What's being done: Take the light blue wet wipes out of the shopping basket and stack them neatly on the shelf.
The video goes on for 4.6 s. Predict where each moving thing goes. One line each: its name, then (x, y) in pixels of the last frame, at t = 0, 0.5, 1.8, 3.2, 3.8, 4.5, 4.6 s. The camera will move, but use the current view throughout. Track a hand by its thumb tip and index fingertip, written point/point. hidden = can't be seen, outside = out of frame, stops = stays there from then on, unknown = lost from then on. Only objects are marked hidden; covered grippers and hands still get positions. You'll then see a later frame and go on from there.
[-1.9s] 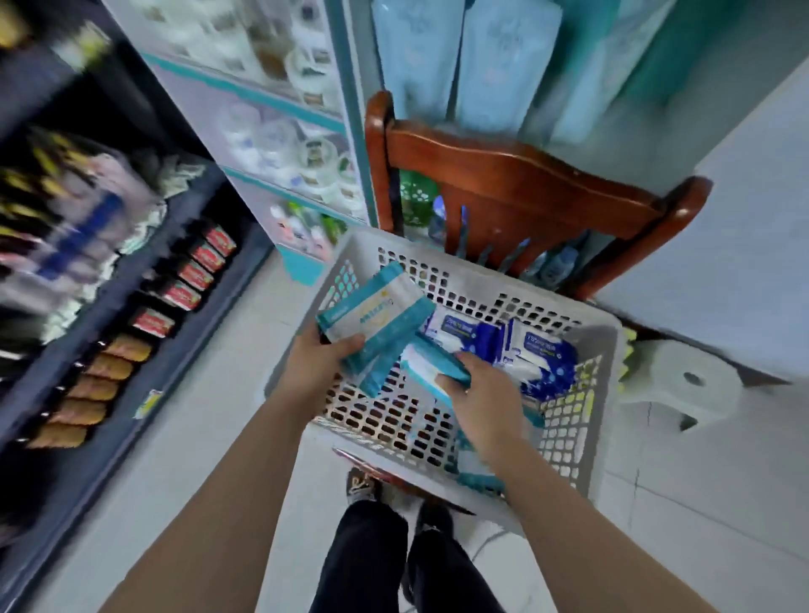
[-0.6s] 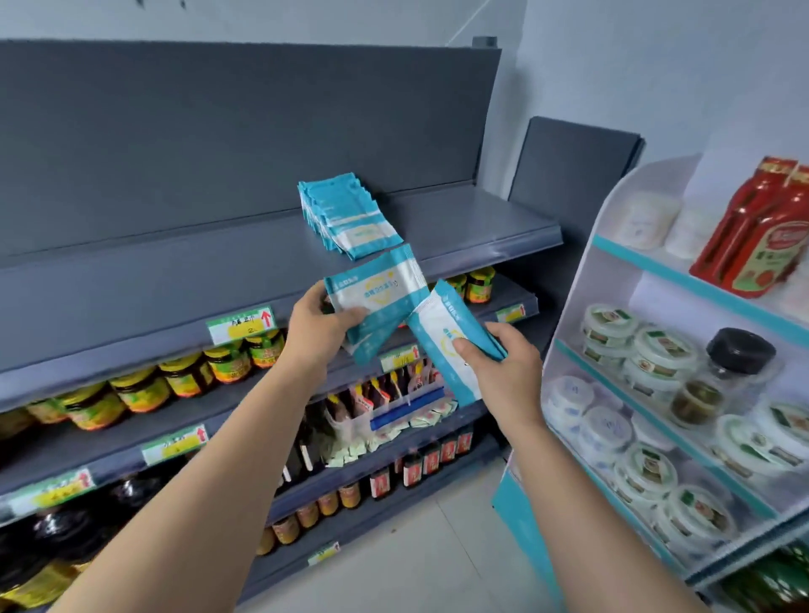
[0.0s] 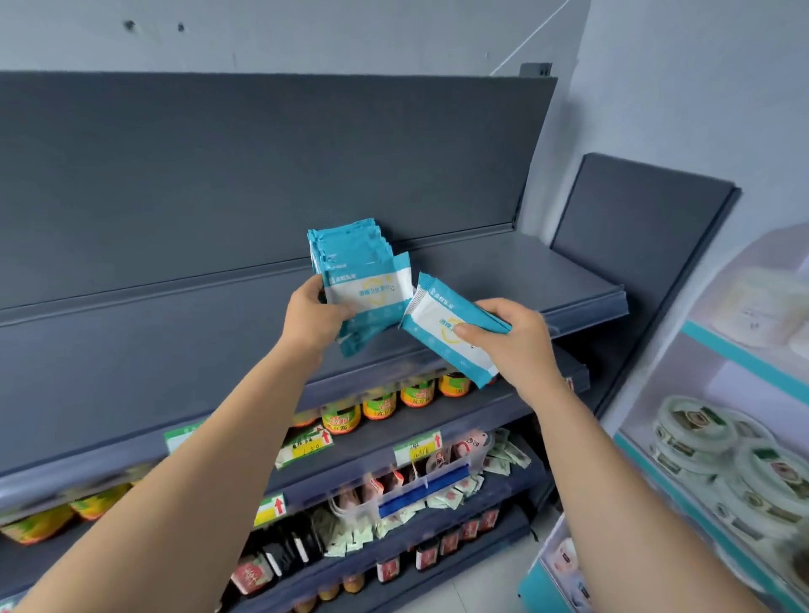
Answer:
light blue wet wipe packs: (451, 330) (419, 311) (379, 310) (388, 322) (388, 322) hidden hidden
left hand: (354, 307)/(349, 278) (362, 295)/(366, 278) (372, 340)/(315, 270) (426, 338)/(439, 307) outside/(709, 600) unknown
right hand: (454, 327)/(463, 312) (415, 311)/(414, 292) (390, 333)/(389, 275) (493, 356)/(508, 327) outside unknown

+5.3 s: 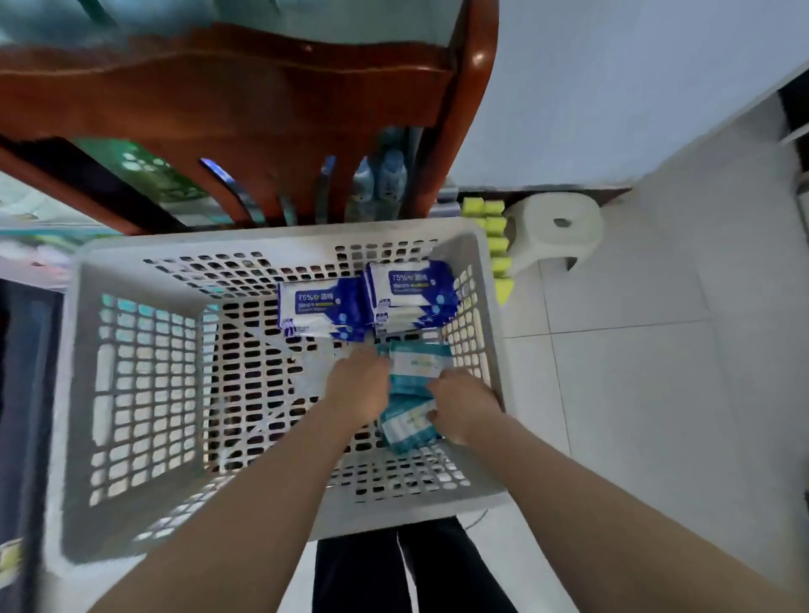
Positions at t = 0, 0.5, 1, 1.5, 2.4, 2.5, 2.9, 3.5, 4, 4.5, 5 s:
light blue wet wipe packs: (415, 365) (419, 368) (374, 369) (353, 396) (316, 400) (298, 400) (69, 455) hidden hidden hidden hidden
light blue wet wipe packs: (410, 425) (393, 422) (398, 429) (386, 431) (358, 413) (347, 410) (172, 435) hidden hidden hidden hidden
left hand: (387, 382)/(389, 362) (401, 385)/(390, 352) (360, 389)/(347, 353) (330, 411)/(335, 377) (311, 426)/(307, 397) (301, 418)/(292, 391) (94, 474)/(49, 451) unknown
right hand: (430, 405)/(433, 386) (405, 425)/(398, 403) (424, 417)/(413, 399) (405, 424)/(393, 406) (354, 412)/(363, 403) (339, 405)/(355, 401) (163, 416)/(189, 409) unknown

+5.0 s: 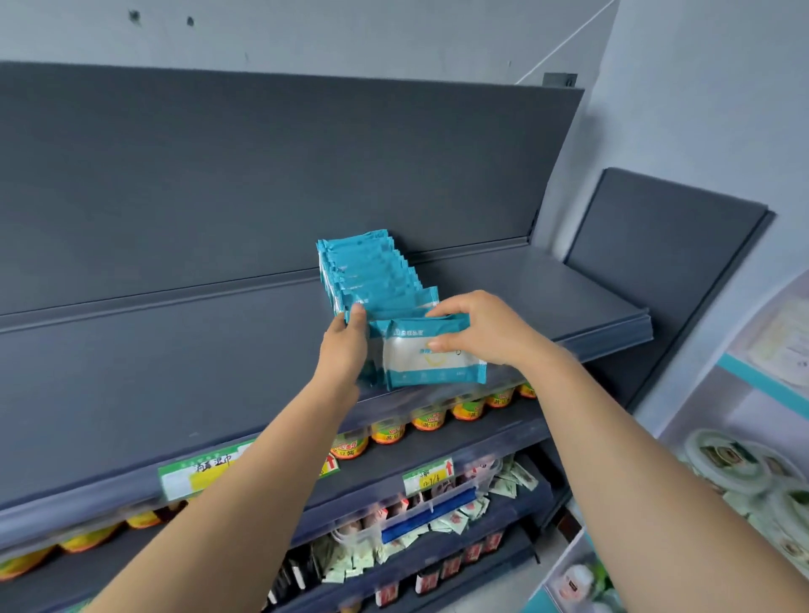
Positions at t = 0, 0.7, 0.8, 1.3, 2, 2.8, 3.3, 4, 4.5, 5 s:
light blue wet wipe packs: (377, 322) (399, 304) (399, 300) (401, 295) (401, 295) (405, 299) (398, 299) (400, 303) (405, 301) (402, 314)
light blue wet wipe packs: (432, 351) (390, 346) (388, 344) (389, 350) (385, 349) (390, 358) (381, 356) (381, 351) (380, 351) (416, 338)
left hand: (359, 292)/(367, 309) (398, 374)/(370, 310) (401, 367)/(366, 295) (403, 372)/(364, 297) (390, 371)/(327, 284) (401, 359)/(366, 273) (409, 373)/(376, 317) (400, 365)/(344, 297) (408, 368)/(350, 294) (453, 320)/(442, 277)
right hand: (427, 343)/(422, 310) (421, 370)/(426, 299) (415, 362)/(423, 286) (406, 361)/(418, 278) (419, 360)/(444, 272) (424, 361)/(429, 277) (416, 368)/(407, 284) (415, 365)/(413, 302) (418, 362)/(422, 312) (505, 322)/(506, 297)

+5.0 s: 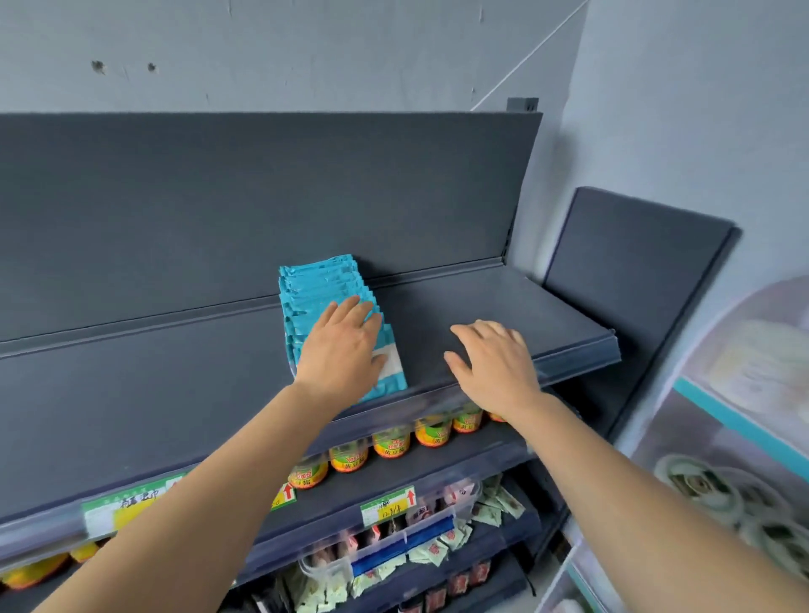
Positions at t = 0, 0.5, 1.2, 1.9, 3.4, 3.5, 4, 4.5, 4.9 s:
light blue wet wipe pack: hidden hidden outside outside hidden hidden outside (262, 564) (331, 390)
light blue wet wipe pack: hidden hidden hidden hidden hidden hidden outside (461, 499) (422, 365)
left hand: (390, 347)/(382, 303) (510, 498)/(522, 467) outside unknown
right hand: (445, 347)/(450, 321) (617, 596)/(644, 554) unknown

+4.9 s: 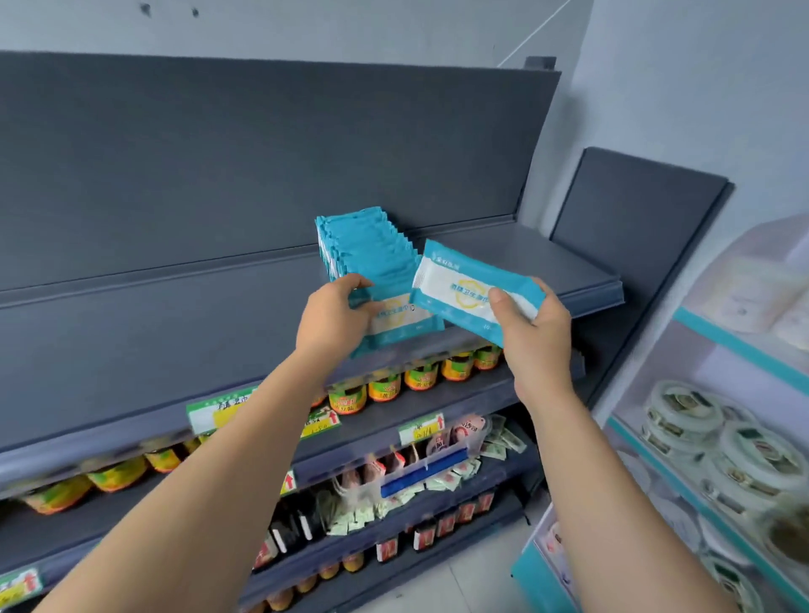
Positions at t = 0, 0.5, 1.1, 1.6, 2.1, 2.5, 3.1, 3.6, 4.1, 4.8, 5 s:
light blue wet wipe pack: (398, 312) (399, 278) (398, 280) (389, 277) (387, 285) (393, 287) (392, 290) (393, 288) (390, 293) hidden hidden
light blue wet wipe pack: (473, 293) (422, 314) (404, 312) (394, 307) (391, 317) (398, 319) (393, 322) (396, 322) (392, 324) (413, 326) (413, 326)
left hand: (378, 297)/(368, 282) (371, 289)/(377, 279) (394, 319)/(351, 277) (382, 315)/(351, 279) (374, 325)/(347, 287) (386, 328)/(350, 309) (381, 344)/(361, 282) (390, 316)/(354, 266) (360, 248)/(365, 272) (443, 274)/(440, 259) (494, 336)/(493, 326)
right hand: (494, 292)/(500, 282) (435, 296)/(441, 285) (414, 322)/(422, 269) (399, 311)/(420, 264) (408, 321)/(415, 272) (408, 325)/(413, 287) (395, 324)/(398, 272) (402, 290)/(407, 262) (420, 250)/(408, 253) (513, 310)/(521, 294) (581, 395)/(591, 374)

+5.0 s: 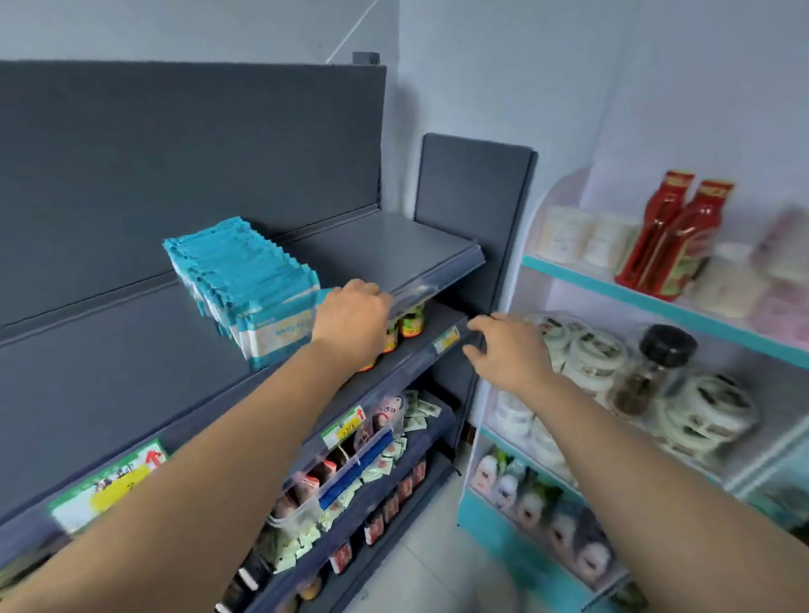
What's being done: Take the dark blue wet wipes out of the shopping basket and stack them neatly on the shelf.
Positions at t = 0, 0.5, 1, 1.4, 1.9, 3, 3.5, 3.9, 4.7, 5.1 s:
left hand: (384, 313)/(381, 304) (611, 531)/(609, 515) outside outside outside outside outside outside outside outside
right hand: (466, 341)/(469, 322) outside/(770, 601) outside outside outside outside outside outside outside outside

